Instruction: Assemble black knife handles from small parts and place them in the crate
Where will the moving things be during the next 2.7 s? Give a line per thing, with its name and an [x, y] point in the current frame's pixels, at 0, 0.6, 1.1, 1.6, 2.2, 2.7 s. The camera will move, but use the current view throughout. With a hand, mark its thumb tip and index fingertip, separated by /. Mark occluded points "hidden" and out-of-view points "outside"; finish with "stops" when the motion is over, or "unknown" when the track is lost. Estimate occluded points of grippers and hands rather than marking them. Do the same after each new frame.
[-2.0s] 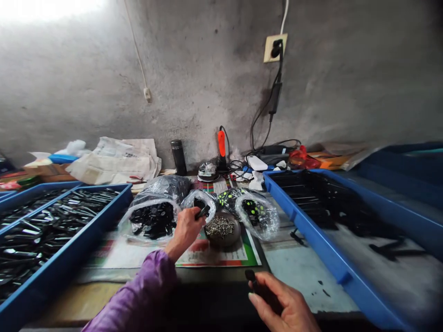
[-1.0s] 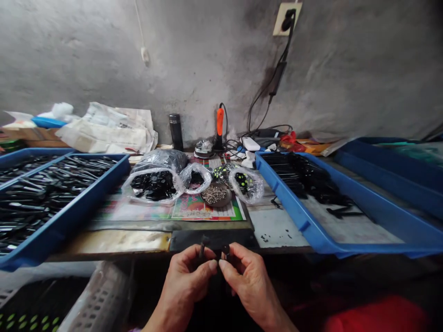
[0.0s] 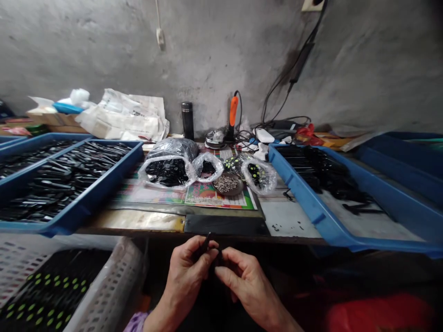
black plastic cover piece: [206, 242] [206, 238] [206, 240] [203, 245] [216, 255] [217, 258]
left hand: [221, 250]/[216, 251] [218, 248]/[217, 249] [217, 250]/[216, 246] [210, 250]/[208, 260] [220, 263]/[221, 269] [222, 265]/[223, 276]
right hand: [215, 266]/[211, 273] [213, 267]/[212, 273] [211, 269]/[214, 281] [213, 266]/[211, 262] [212, 269]/[209, 260] [214, 273]/[207, 259]

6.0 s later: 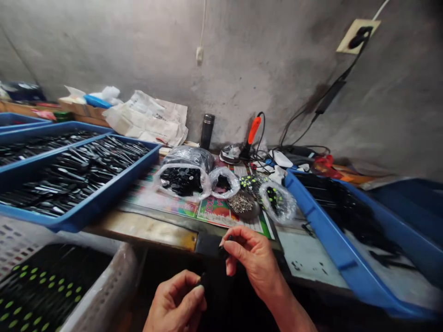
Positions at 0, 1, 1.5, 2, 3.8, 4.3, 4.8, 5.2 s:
black knife handle: hidden [229, 315] [229, 321] [233, 319] hidden hidden [213, 280] [221, 284]
thin black lever: [222, 246] [237, 294] [240, 299] hidden hidden hidden [218, 264] [226, 265]
small metal pin: hidden hidden hidden hidden hidden hidden [245, 229] [225, 282]
right hand: [221, 241]/[224, 243] [236, 277]/[241, 280] [231, 296]/[238, 298] [235, 288]/[238, 303] [245, 218]/[244, 211] [244, 216]/[245, 219] [247, 229]/[245, 231] [231, 284]/[232, 296]

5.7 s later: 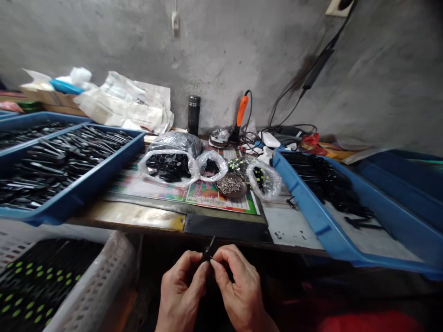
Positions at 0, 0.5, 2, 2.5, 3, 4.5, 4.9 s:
black knife handle: [206, 260] [206, 259] [209, 263] [216, 275] [214, 268] [219, 281] [217, 274]
small metal pin: [209, 257] [207, 251] hidden [216, 270] [214, 263] [220, 277] [217, 269]
left hand: [211, 262]/[208, 267] [209, 264]/[210, 263] [219, 268]/[210, 279] [221, 274]/[215, 289] [219, 268]/[213, 280] [224, 280]/[216, 293] [221, 275]/[214, 288]
right hand: [220, 259]/[215, 268] [218, 258]/[214, 268] [207, 257]/[211, 265] [219, 251]/[215, 267] [219, 247]/[211, 257] [222, 256]/[218, 270] [218, 253]/[214, 264]

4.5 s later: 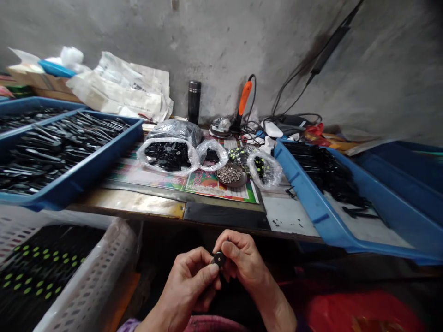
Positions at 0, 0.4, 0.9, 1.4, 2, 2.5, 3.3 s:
black knife handle: [218, 263] [216, 257] [209, 256] [216, 260] [210, 255] [216, 262] [216, 263]
left hand: [223, 262]/[215, 273] [220, 258]/[212, 269] [219, 254]/[211, 267] [220, 259]/[214, 273] [219, 254]/[211, 269] [222, 260]/[215, 275] [221, 261]/[215, 275]
right hand: [221, 241]/[217, 253] [217, 238]/[213, 248] [210, 248]/[210, 250] [215, 240]/[213, 255] [210, 249]/[211, 249] [216, 243]/[213, 257] [218, 245]/[213, 255]

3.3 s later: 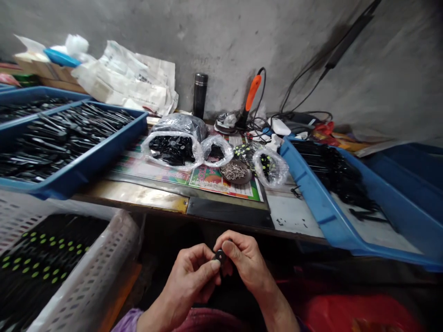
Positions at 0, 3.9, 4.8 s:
black knife handle: [219, 259] [208, 236] [213, 246]
thin black lever: hidden [214, 224] [220, 232]
green and black button: hidden [250, 201] [216, 245]
left hand: [224, 257]/[217, 271] [214, 237]/[208, 240] [217, 246]/[214, 250]
right hand: [221, 241]/[216, 251] [251, 202]/[249, 200] [215, 245]/[220, 248]

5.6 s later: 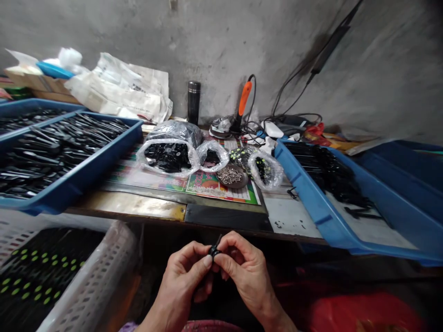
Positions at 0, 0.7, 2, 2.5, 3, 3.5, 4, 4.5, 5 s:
left hand: [215, 255]/[214, 260] [214, 259]/[213, 263] [214, 259]/[212, 264] [215, 261]/[212, 263] [213, 261]/[212, 265] [214, 262]/[212, 264] [214, 262]/[213, 266] [218, 264]/[213, 269] [214, 259]/[212, 262]
right hand: [213, 254]/[218, 256] [213, 262]/[217, 262] [213, 257]/[217, 237] [214, 261]/[215, 260] [213, 258]/[219, 252] [212, 263]/[216, 264] [214, 261]/[221, 254] [216, 261]/[225, 246] [218, 259]/[216, 262]

